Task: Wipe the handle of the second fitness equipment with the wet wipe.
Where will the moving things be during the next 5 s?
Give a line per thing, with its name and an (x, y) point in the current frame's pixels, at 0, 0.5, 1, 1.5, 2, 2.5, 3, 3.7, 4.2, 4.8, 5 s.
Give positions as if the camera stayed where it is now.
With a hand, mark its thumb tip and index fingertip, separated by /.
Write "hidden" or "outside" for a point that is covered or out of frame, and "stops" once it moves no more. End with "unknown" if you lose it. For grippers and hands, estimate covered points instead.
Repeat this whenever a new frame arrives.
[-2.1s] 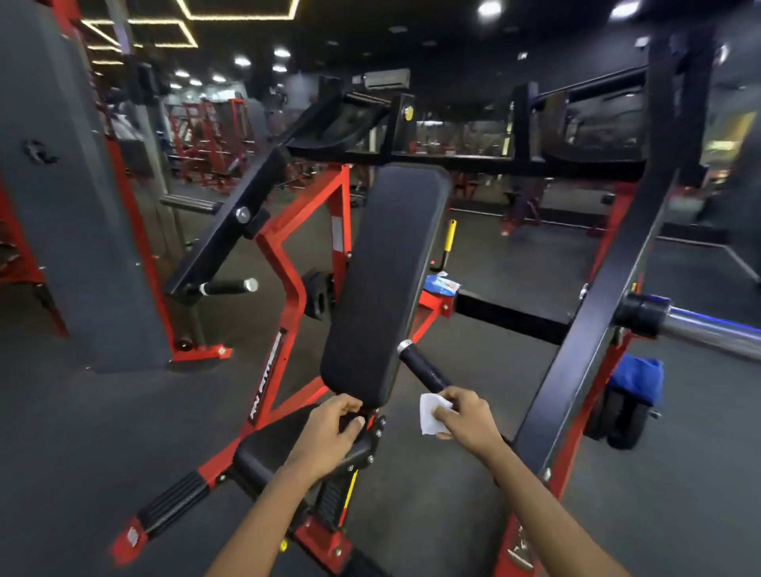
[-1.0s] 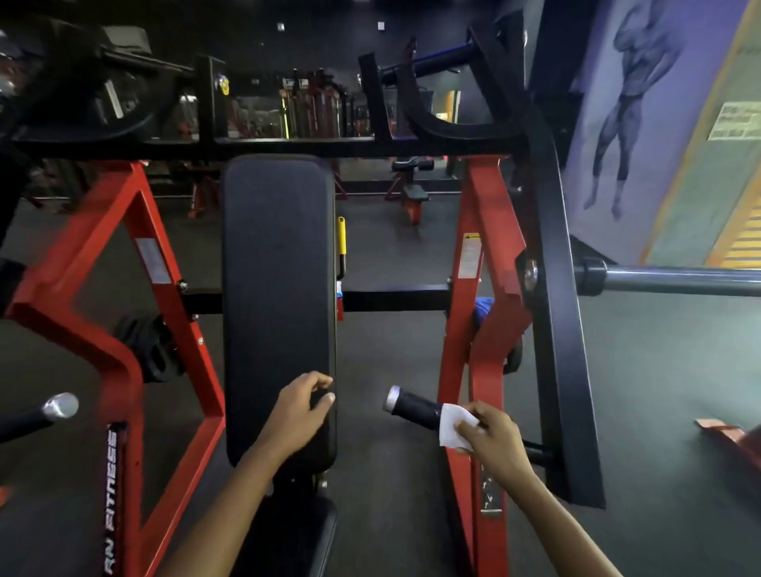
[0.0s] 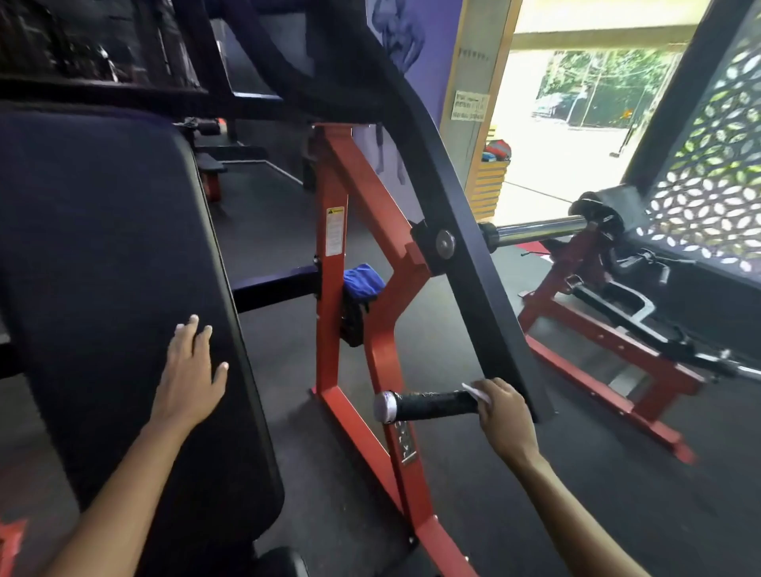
white wet wipe: (477, 394) (466, 390) (460, 389) (427, 390) (400, 391) (452, 388) (435, 388) (406, 388) (440, 391) (480, 394) (473, 408)
left hand: (220, 366)/(204, 331) (214, 363)/(201, 319) stops
right hand: (481, 400)/(467, 391) (474, 399)/(459, 388) (463, 386)/(459, 386) (435, 395)/(427, 385) (412, 410)/(400, 391) (460, 400)/(451, 389) (458, 380)/(452, 382) (397, 382)/(383, 391) (422, 383)/(411, 393) (478, 395)/(478, 396) (469, 410)/(470, 408)

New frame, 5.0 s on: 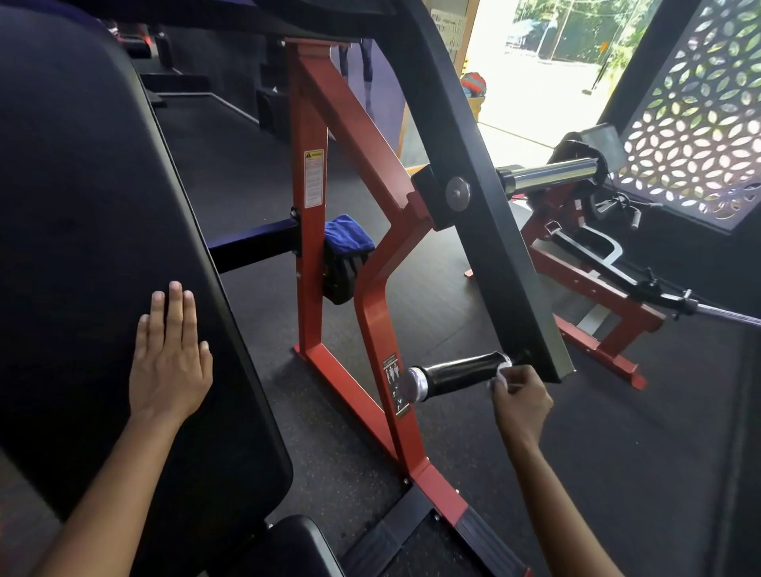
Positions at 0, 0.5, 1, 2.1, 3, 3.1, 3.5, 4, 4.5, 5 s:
white wet wipe: (501, 376) (433, 403) (492, 381) (410, 417) (203, 500) (125, 558) outside hidden hidden hidden
left hand: (202, 341)/(178, 293) (204, 343)/(178, 293) (204, 343)/(178, 294) (199, 351)/(180, 295) outside outside unknown
right hand: (496, 378)/(497, 376) (434, 401)/(436, 399) (497, 375)/(497, 383) (415, 420)/(406, 410) (199, 486)/(206, 504) (136, 529)/(147, 546) outside unknown

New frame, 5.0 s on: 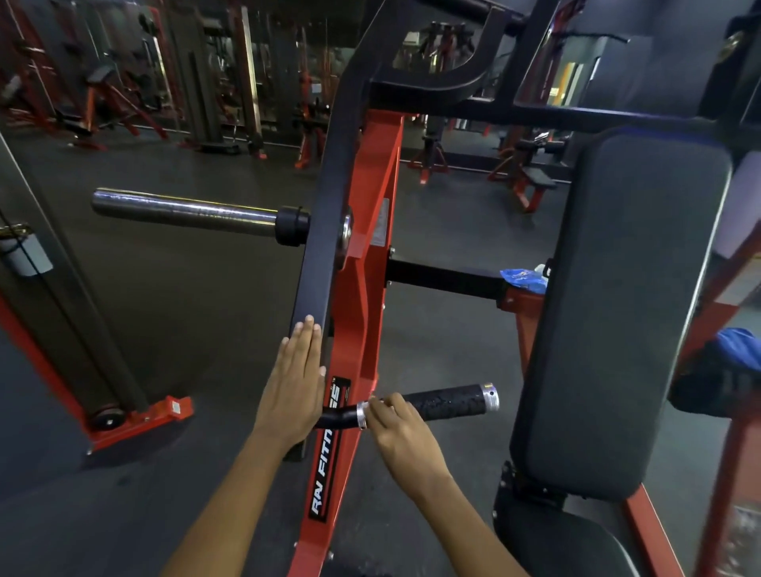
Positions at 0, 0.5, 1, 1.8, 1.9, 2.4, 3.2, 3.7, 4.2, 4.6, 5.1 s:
white wet wipe: (372, 406) (468, 389) (364, 401) (373, 410) (374, 411) (379, 417) (407, 425) (478, 427) (400, 432) (373, 440) (402, 352)
left hand: (316, 369)/(310, 328) (321, 349)/(314, 314) (321, 348)/(316, 307) (320, 345)/(315, 307) (320, 347)/(316, 308) (320, 346)/(317, 308) (320, 347)/(317, 308) (320, 348)/(318, 308) (320, 348)/(318, 309) (320, 347)/(319, 308) (314, 340)/(304, 295)
right hand: (387, 435)/(373, 420) (483, 425)/(473, 390) (370, 439)/(356, 421) (429, 376)/(425, 363) (389, 388)/(385, 375) (385, 457)/(373, 421) (401, 423)/(398, 418) (482, 427)/(485, 416) (397, 435)/(395, 423) (371, 438)/(363, 440) (385, 350)/(395, 357)

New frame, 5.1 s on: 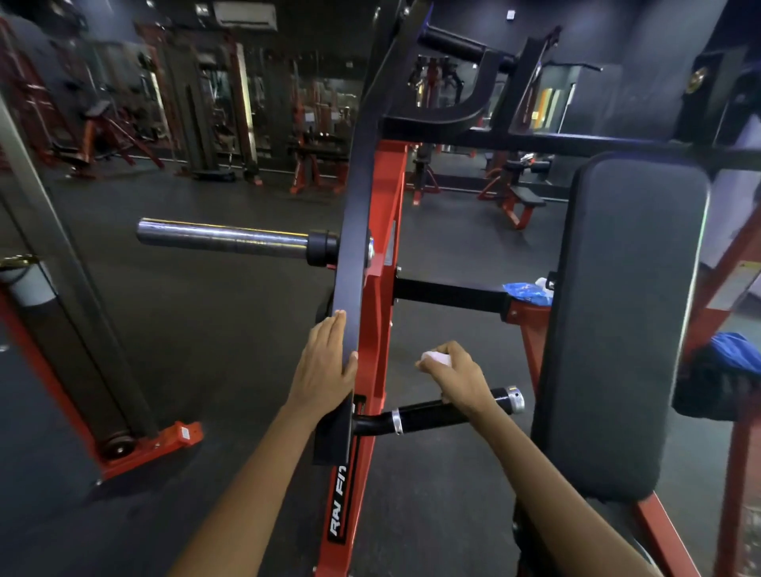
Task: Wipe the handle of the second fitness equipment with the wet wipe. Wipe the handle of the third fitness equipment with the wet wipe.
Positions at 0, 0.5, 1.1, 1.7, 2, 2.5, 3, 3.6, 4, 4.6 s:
white wet wipe: (436, 358) (339, 329) (222, 336) (147, 312) (97, 316) (92, 293) (125, 244) (188, 225) (219, 213) (244, 181)
left hand: (354, 351)/(342, 311) (236, 346)/(219, 312) (102, 380)/(81, 349) (32, 344)/(21, 316) outside outside (57, 244)/(55, 232) (146, 213)/(148, 205) (187, 198)/(191, 192) (206, 181)/(207, 175)
right hand: (421, 357)/(430, 364) (326, 321)/(335, 331) (206, 335)/(217, 345) (133, 308)/(138, 309) (102, 316)/(87, 329) (89, 288)/(91, 293) (125, 244)/(124, 245) (189, 222)/(187, 224) (221, 211)/(218, 215) (244, 178)/(246, 182)

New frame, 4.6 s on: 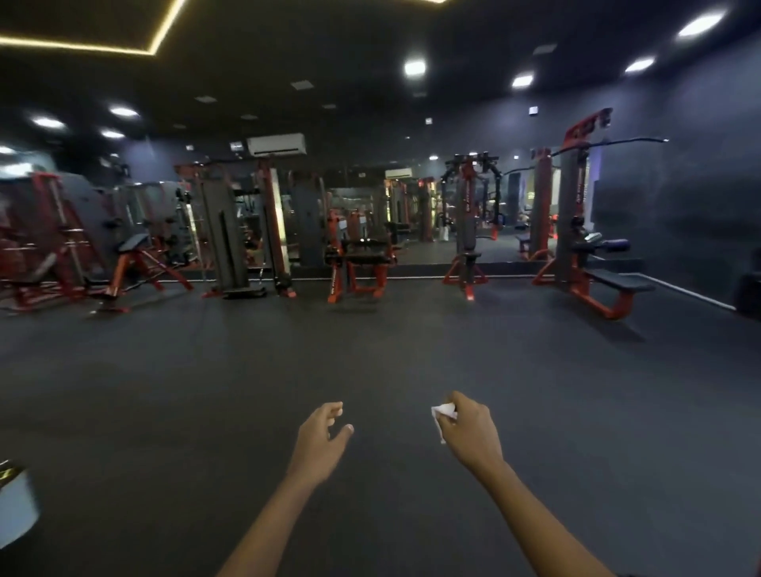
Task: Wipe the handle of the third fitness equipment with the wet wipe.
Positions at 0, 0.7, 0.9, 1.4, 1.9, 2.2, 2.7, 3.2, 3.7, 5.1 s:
white wet wipe: (442, 416) (270, 349) (230, 340) (157, 338) (97, 323) (60, 331) outside outside outside outside
left hand: (348, 425)/(343, 405) (189, 388)/(178, 378) (149, 373)/(137, 368) (80, 373)/(68, 368) (35, 351)/(16, 349) outside outside outside outside outside
right hand: (441, 409)/(451, 421) (268, 342)/(278, 343) (225, 332)/(236, 333) (152, 333)/(162, 334) (93, 320)/(99, 318) (56, 329)/(60, 326) outside outside outside outside

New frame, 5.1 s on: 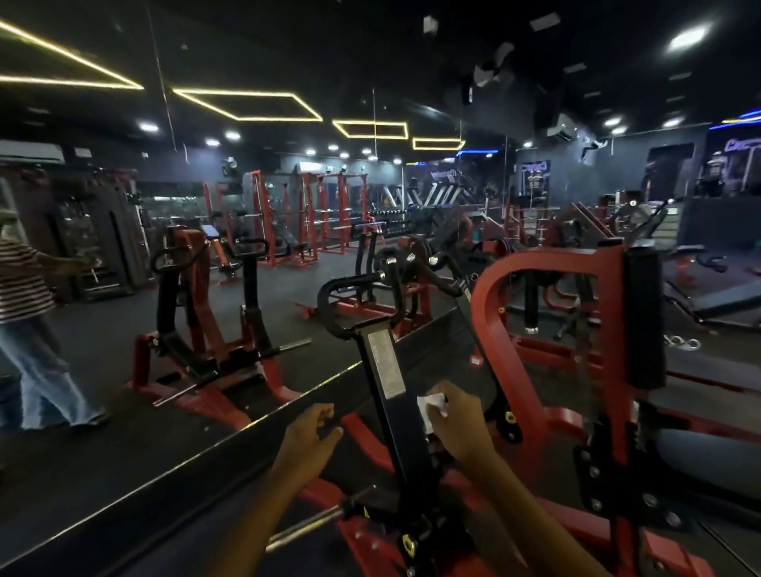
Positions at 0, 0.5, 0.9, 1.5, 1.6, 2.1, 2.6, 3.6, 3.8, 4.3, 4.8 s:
white wet wipe: (430, 409) (418, 337) (410, 299) (391, 309) (390, 308) (396, 303) (393, 311) (407, 293) (389, 302) (389, 295) (397, 297)
left hand: (339, 424)/(334, 402) (366, 350)/(362, 336) (382, 319)/(378, 309) (386, 323)/(377, 328) (386, 323)/(377, 326) (386, 322)/(375, 321) stops
right hand: (435, 399)/(432, 403) (417, 336)/(417, 339) (411, 302)/(409, 301) (392, 316)/(388, 307) (391, 312)/(386, 310) (396, 308)/(394, 307) (396, 325)/(393, 313) (409, 294)/(409, 288) (394, 305)/(388, 302) stops

